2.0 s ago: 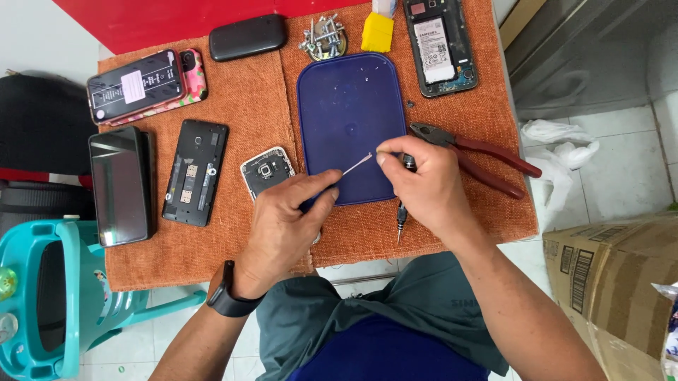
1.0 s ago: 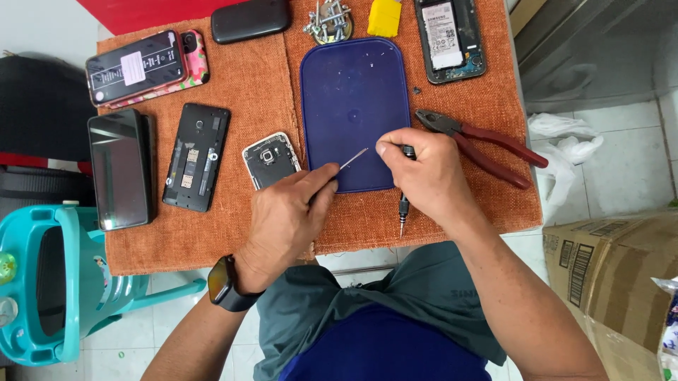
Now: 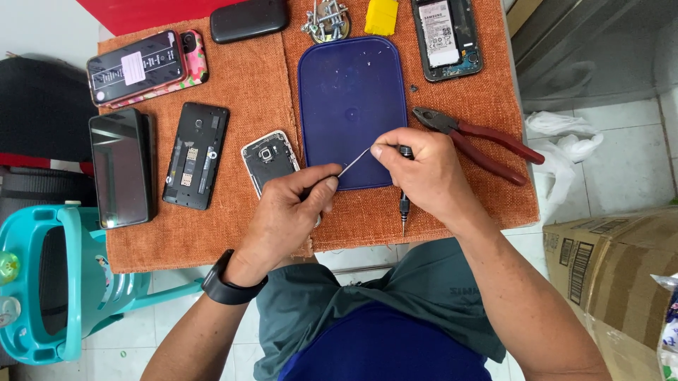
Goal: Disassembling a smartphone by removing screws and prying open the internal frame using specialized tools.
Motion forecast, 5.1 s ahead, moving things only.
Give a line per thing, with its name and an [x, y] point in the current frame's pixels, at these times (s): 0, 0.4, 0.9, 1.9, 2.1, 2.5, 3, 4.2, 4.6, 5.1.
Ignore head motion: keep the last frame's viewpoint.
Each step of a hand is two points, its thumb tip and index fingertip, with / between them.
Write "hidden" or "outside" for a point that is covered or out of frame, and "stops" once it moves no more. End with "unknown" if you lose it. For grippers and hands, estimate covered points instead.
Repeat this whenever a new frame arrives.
blue-handled small screwdriver: [337, 178] [342, 177] [343, 174] [337, 177] [295, 218] [243, 219] [239, 208] [251, 168] stops
black precision screwdriver: [405, 190] [415, 182] [405, 188] [409, 188] [416, 206] [421, 184] [429, 184] [423, 178] stops
left hand: [330, 182]/[342, 169] [339, 184]/[350, 166] [338, 183]/[349, 174] [329, 191]/[337, 184] [298, 228]/[293, 212] [246, 228]/[245, 216] [237, 214]/[247, 205] [255, 171]/[254, 161] stops
right hand: [380, 151]/[369, 150] [387, 139]/[380, 141] [384, 146]/[376, 150] [391, 143]/[381, 143] [401, 163]/[396, 159] [423, 169]/[429, 122] [435, 160]/[453, 124] [417, 165]/[432, 125] stops

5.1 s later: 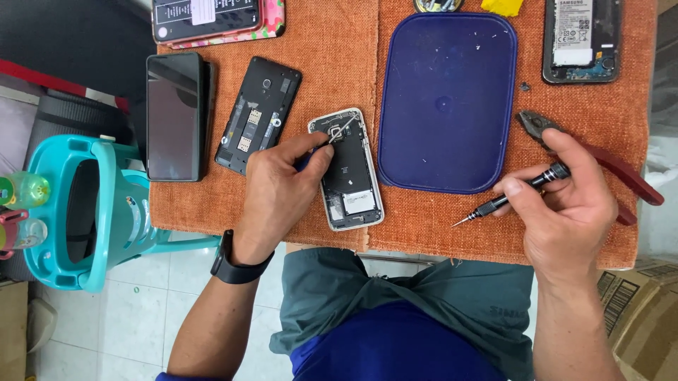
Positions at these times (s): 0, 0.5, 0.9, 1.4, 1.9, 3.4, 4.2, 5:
blue-handled small screwdriver: [323, 146] [323, 147] [324, 146] [322, 148] [322, 147] [294, 167] [281, 163] [281, 164]
black precision screwdriver: [513, 197] [512, 197] [503, 161] [395, 92] [387, 96] [346, 85] stops
left hand: [327, 149]/[326, 139] [326, 150]/[326, 139] [326, 150]/[326, 139] [322, 150]/[326, 142] [321, 150]/[326, 143] [298, 174]/[294, 160] [284, 170]/[283, 156] [285, 170]/[283, 157]
right hand: [509, 180]/[546, 133] [503, 186]/[553, 130] [507, 142]/[563, 99] [394, 75]/[397, 26] [386, 79]/[387, 38] [328, 86]/[318, 58] [324, 85]/[300, 58] [334, 88]/[301, 45]

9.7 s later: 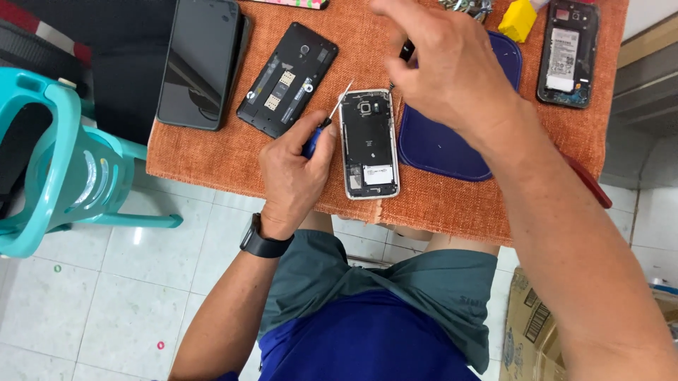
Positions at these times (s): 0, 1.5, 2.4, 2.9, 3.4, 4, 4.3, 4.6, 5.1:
black precision screwdriver: [405, 55] [401, 58] [538, 75] [575, 99] [523, 151] [502, 151] [506, 157] [466, 170] [475, 160]
left hand: [330, 128]/[326, 115] [336, 129]/[330, 117] [334, 130]/[335, 121] stops
right hand: [401, 52]/[374, 12] [393, 56]/[387, 14] [534, 60]/[577, 9] [583, 88]/[628, 63] [533, 137]/[557, 117] [510, 142]/[535, 119] [517, 143]/[541, 122] [472, 153]/[491, 131] [483, 142]/[509, 120]

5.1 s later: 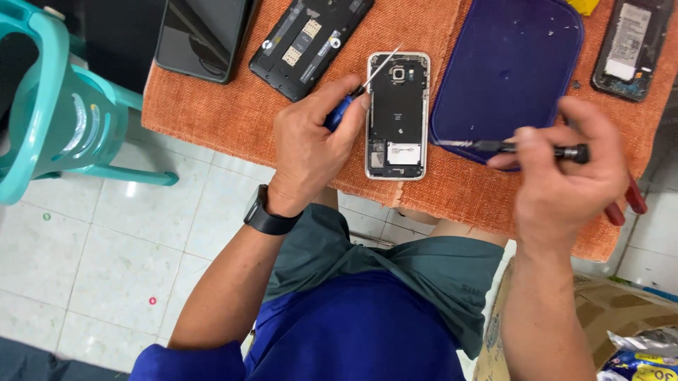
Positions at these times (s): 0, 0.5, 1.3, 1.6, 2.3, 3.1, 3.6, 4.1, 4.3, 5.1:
blue-handled small screwdriver: [359, 91] [364, 90] [361, 91] [360, 92] [436, 143] [439, 131] [344, 146] [337, 154] [340, 155] [342, 155]
black precision screwdriver: [512, 148] [547, 151] [536, 146] [537, 147] [544, 143] stops
left hand: [364, 98]/[362, 85] [367, 96]/[367, 86] [366, 98]/[363, 86] [364, 100]/[362, 86] [441, 147]/[431, 139] [442, 133]/[443, 127] [350, 154]/[353, 150] [342, 156]/[344, 169] [347, 158]/[347, 169] [346, 164]/[348, 158]
right hand: [525, 128]/[561, 106] [566, 144]/[615, 122] [551, 139]/[594, 115] [553, 141]/[597, 118] [565, 137]/[602, 115] [566, 139]/[611, 114] [559, 136]/[610, 112] stops

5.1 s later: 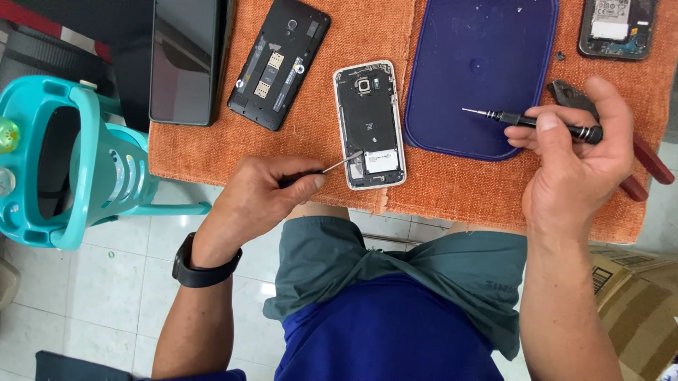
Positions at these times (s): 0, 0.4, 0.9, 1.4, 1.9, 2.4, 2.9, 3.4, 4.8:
blue-handled small screwdriver: [319, 173] [317, 175] [316, 173] [314, 175] [314, 175] [296, 150] [296, 153] [295, 148] [292, 145]
black precision screwdriver: [533, 123] [510, 133] [422, 148] [412, 146] [406, 147] [387, 129] [388, 138] hidden hidden
left hand: [322, 181]/[327, 173] [321, 181]/[327, 175] [319, 178]/[325, 176] [317, 179]/[326, 178] [316, 179]/[325, 179] [296, 154]/[306, 162] [298, 156]/[306, 164] [296, 149]/[305, 162] [292, 148]/[302, 153]
right hand: [547, 113]/[592, 81] [514, 130]/[568, 84] [422, 141]/[450, 97] [413, 142]/[434, 97] [408, 141]/[421, 100] [386, 126]/[367, 76] [384, 143]/[362, 88] [348, 134]/[311, 108] [343, 141]/[307, 125]

